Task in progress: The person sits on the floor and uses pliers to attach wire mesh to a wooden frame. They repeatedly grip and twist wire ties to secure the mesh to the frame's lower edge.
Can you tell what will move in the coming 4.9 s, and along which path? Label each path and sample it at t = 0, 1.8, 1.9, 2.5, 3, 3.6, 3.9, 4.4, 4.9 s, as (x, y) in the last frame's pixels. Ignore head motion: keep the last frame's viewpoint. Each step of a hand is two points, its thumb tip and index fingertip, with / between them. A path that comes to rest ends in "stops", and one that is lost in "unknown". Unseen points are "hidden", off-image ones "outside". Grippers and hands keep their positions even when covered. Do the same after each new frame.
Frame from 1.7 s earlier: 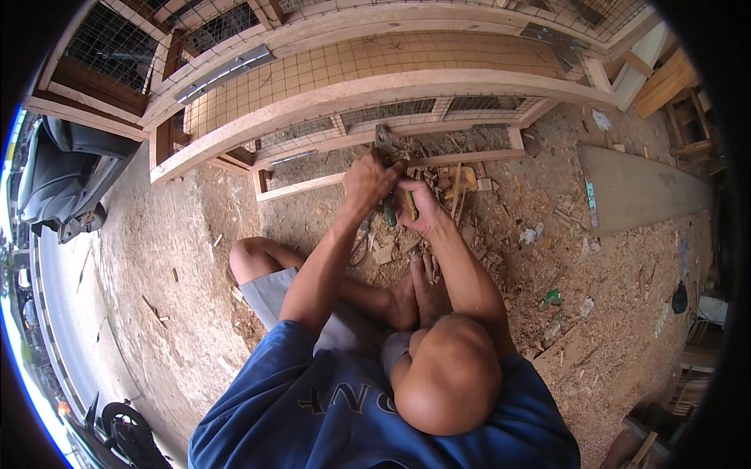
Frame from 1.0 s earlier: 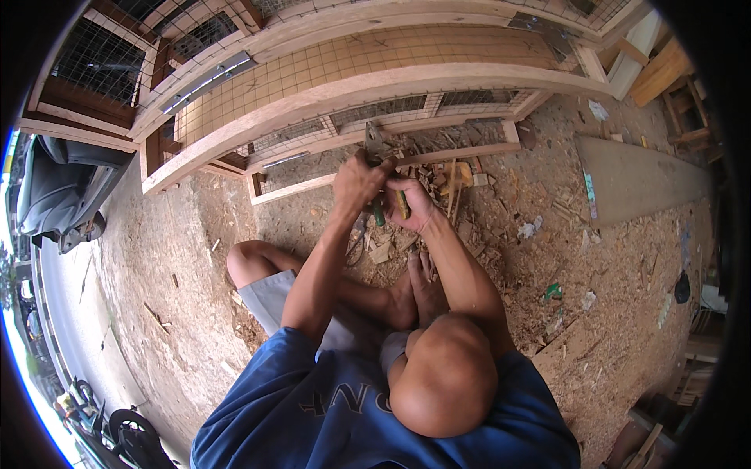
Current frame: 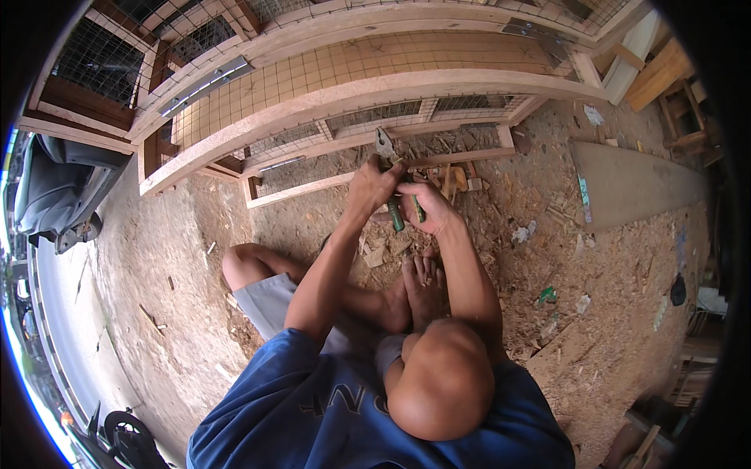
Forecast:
green-handled pliers: (395, 176) (395, 180) (395, 180) (397, 176) (430, 171) (428, 172) (414, 199) (401, 177) (403, 165)
left hand: (403, 163)/(383, 170) (408, 170)/(386, 178) (409, 169)/(387, 177) (409, 168)/(387, 174) (445, 162)/(423, 174) (440, 161)/(418, 174) (413, 195)/(403, 192) (388, 242)/(387, 241) (392, 245)/(393, 243)
right hand: (395, 183)/(383, 179) (397, 186)/(381, 187) (397, 186)/(381, 187) (397, 186)/(391, 189) (428, 183)/(424, 182) (424, 183)/(419, 181) (412, 207)/(406, 209) (394, 183)/(391, 185) (392, 169)/(394, 171)

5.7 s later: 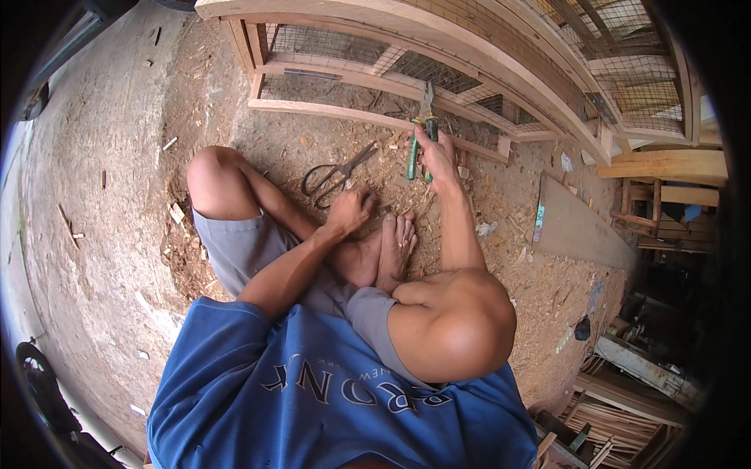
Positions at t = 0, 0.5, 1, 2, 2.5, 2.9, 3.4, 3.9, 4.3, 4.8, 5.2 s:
green-handled pliers: (425, 129) (424, 128) (420, 135) (413, 123) (415, 123) (416, 123) (401, 135) (401, 121) (403, 120) (387, 143) (391, 134)
right hand: (415, 128)/(412, 130) (416, 125)/(411, 128) (413, 136)/(406, 135) (404, 120)/(400, 123) (405, 120)/(401, 123) (402, 123)/(401, 126) (398, 136)/(389, 133) (394, 121)/(388, 121) (388, 121)/(386, 125) (383, 144)/(375, 144) (383, 135)/(375, 134)

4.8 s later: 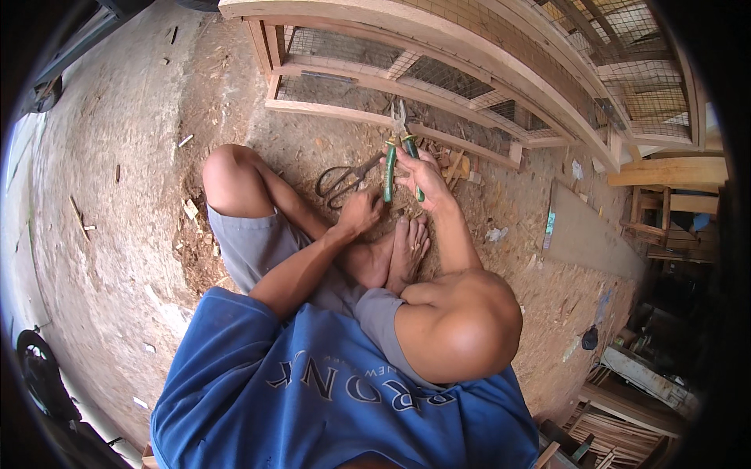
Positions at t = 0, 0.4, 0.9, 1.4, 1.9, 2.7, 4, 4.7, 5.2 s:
green-handled pliers: (401, 147) (405, 137) (391, 125) (389, 118) (390, 120) (382, 127) (373, 129) (373, 124) (384, 126)
left hand: (379, 202)/(378, 197) (380, 201)/(380, 199) (378, 200)/(378, 200) (372, 164)/(371, 168) (386, 119)/(377, 110) (377, 123)/(366, 112) (362, 113)/(357, 106) (369, 103)/(362, 96) (379, 109)/(374, 104)
right hand: (398, 148)/(389, 147) (397, 138)/(389, 138) (381, 127)/(377, 131) (376, 126)/(386, 127) (385, 134)/(377, 120) (382, 142)/(370, 124) (362, 138)/(353, 131) (361, 129)/(350, 120) (388, 124)/(374, 119)

